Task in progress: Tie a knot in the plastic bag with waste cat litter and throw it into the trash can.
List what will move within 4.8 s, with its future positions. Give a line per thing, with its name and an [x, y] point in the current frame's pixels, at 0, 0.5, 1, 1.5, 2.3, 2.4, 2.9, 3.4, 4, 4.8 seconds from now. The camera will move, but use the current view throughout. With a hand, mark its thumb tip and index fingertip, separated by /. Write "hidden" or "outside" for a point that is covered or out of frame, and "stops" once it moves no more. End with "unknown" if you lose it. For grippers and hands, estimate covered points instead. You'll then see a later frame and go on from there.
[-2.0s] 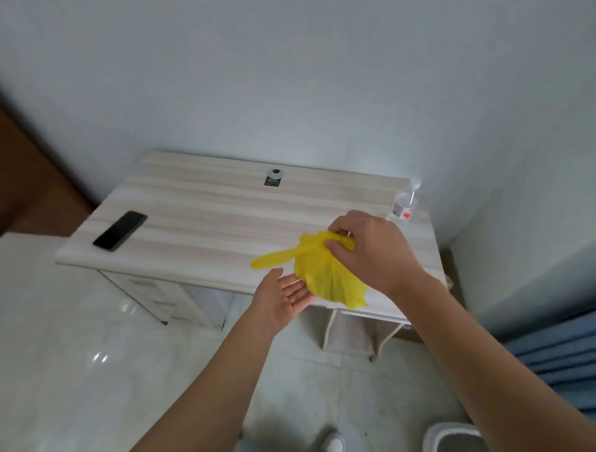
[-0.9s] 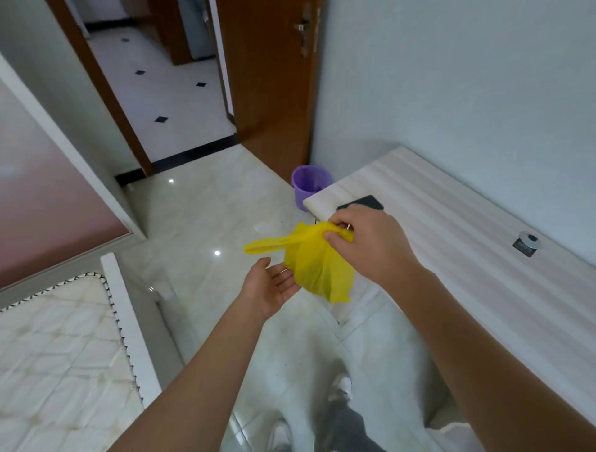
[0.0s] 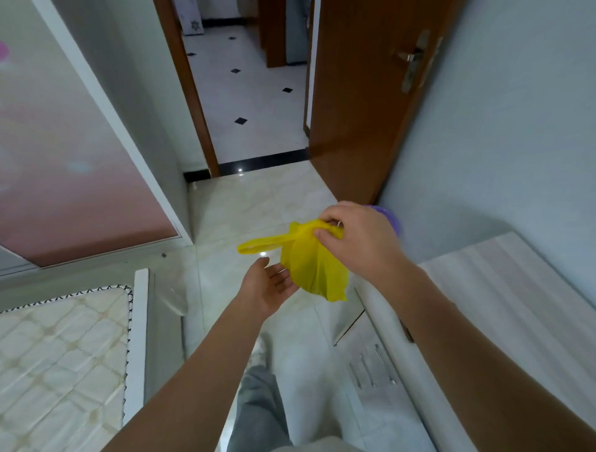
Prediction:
yellow plastic bag: [314, 260] [292, 142] [310, 94] [333, 61] [364, 51] [363, 57] [369, 68] [369, 109] [367, 175] [365, 201]
left hand: [273, 260]/[288, 268] [277, 175]/[288, 180] [288, 134]/[299, 140] [315, 106]/[325, 111] [368, 106]/[370, 118] [366, 109]/[367, 120] [368, 121]/[366, 129] [368, 145]/[364, 151] [373, 197]/[369, 202] [374, 212]/[369, 216]
right hand: [317, 228]/[318, 224] [306, 142]/[309, 142] [316, 98]/[317, 98] [337, 74]/[338, 77] [378, 82]/[382, 83] [377, 87]/[380, 88] [376, 100]/[380, 100] [372, 134]/[375, 135] [372, 194]/[375, 194] [373, 213]/[376, 214]

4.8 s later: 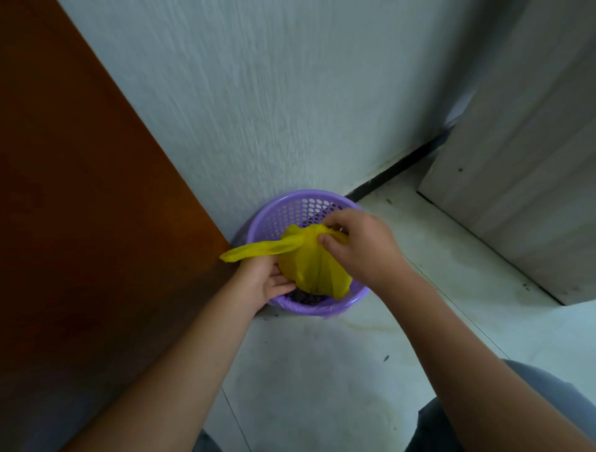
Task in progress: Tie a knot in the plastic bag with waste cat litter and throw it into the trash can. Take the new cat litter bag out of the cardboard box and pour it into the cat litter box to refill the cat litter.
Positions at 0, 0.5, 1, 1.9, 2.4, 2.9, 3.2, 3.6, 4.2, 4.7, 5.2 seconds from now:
yellow plastic bag: [313, 261] [310, 268] [339, 268] [339, 268] [339, 268] [339, 268] [339, 268] hidden hidden hidden hidden
left hand: [283, 245]/[296, 257] [289, 234]/[299, 253] [315, 241]/[300, 246] unknown
right hand: [322, 235]/[321, 225] [324, 260]/[321, 257] [340, 245]/[341, 223] unknown

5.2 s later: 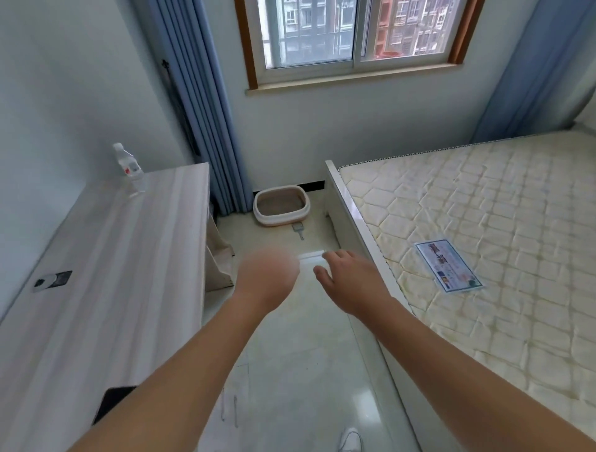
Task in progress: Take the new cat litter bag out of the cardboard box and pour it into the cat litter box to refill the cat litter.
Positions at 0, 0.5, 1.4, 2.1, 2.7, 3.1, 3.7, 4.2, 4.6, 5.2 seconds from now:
left hand: [295, 258]/[282, 264] [285, 210]/[275, 221] [292, 142]/[285, 148] [251, 133]/[246, 142] [256, 130]/[251, 138] [254, 132]/[249, 141] [257, 165]/[254, 171] [273, 191]/[271, 195] [274, 190]/[271, 192] [270, 193]/[267, 196]
right hand: [319, 265]/[327, 260] [303, 211]/[310, 211] [305, 142]/[310, 142] [261, 135]/[265, 136] [266, 129]/[270, 131] [268, 132]/[272, 135] [269, 166]/[273, 168] [283, 192]/[286, 192] [282, 190]/[286, 189] [277, 190]/[279, 189]

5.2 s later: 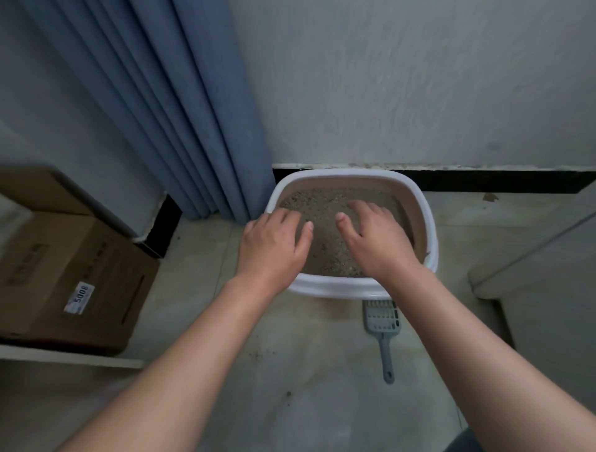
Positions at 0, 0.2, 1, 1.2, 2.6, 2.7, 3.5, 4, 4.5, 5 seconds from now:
white and yellow cat litter bag: [11, 219] [11, 219] [11, 219] [11, 219] [11, 219] [11, 219] outside outside [36, 226] [4, 210]
left hand: [306, 224]/[296, 223] [295, 221]/[284, 220] [127, 218]/[125, 220] [68, 215]/[75, 216] outside outside outside outside outside outside
right hand: [341, 214]/[351, 202] [332, 215]/[343, 204] [185, 193]/[209, 185] [125, 197]/[157, 182] [25, 193]/[55, 183] [23, 189]/[54, 181] [59, 195]/[71, 189] [47, 200]/[64, 201] [40, 246]/[36, 235] outside

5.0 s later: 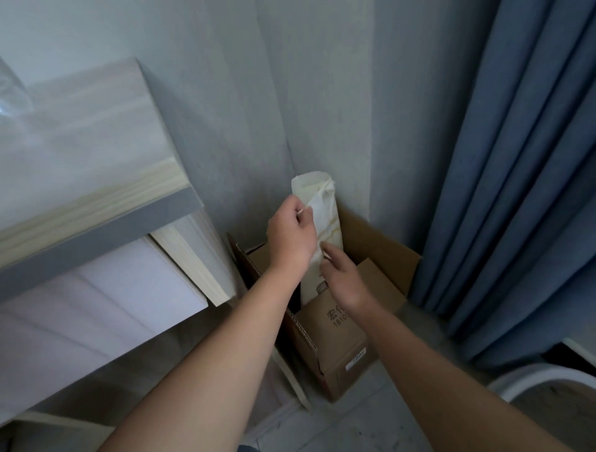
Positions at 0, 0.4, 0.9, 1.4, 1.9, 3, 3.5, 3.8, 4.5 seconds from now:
white and yellow cat litter bag: [320, 238] [324, 222] [351, 210] [370, 162] [441, 217] outside hidden outside outside
left hand: [304, 209]/[301, 221] [309, 151]/[308, 164] [346, 71]/[341, 85] outside outside unknown
right hand: [323, 262]/[322, 243] [320, 239]/[331, 220] [369, 195]/[371, 220] [428, 124]/[437, 168] [572, 161]/outside unknown

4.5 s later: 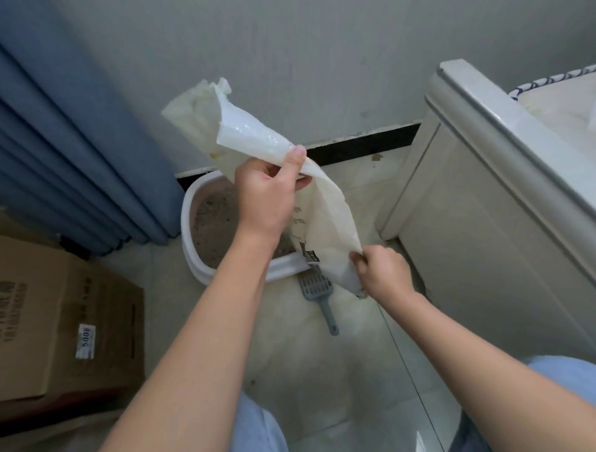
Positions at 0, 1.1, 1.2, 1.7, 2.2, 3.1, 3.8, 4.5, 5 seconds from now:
white and yellow cat litter bag: [307, 200] [295, 221] [298, 224] [284, 239] [290, 211] [325, 216] [315, 218] [312, 226] [312, 230]
left hand: [297, 151]/[305, 164] [257, 172]/[262, 176] [261, 172]/[267, 183] [316, 196]/[313, 237] [327, 181]/[330, 205] [323, 182]/[332, 191] [302, 183]/[308, 186] [298, 178]/[307, 193] [301, 180]/[313, 193]
right hand: [355, 251]/[363, 268] [395, 215]/[403, 233] [395, 215]/[404, 233] [377, 227]/[392, 243] [384, 215]/[393, 232] [331, 270]/[344, 246] [366, 269]/[367, 277] [376, 222]/[398, 247] [364, 217]/[387, 242]

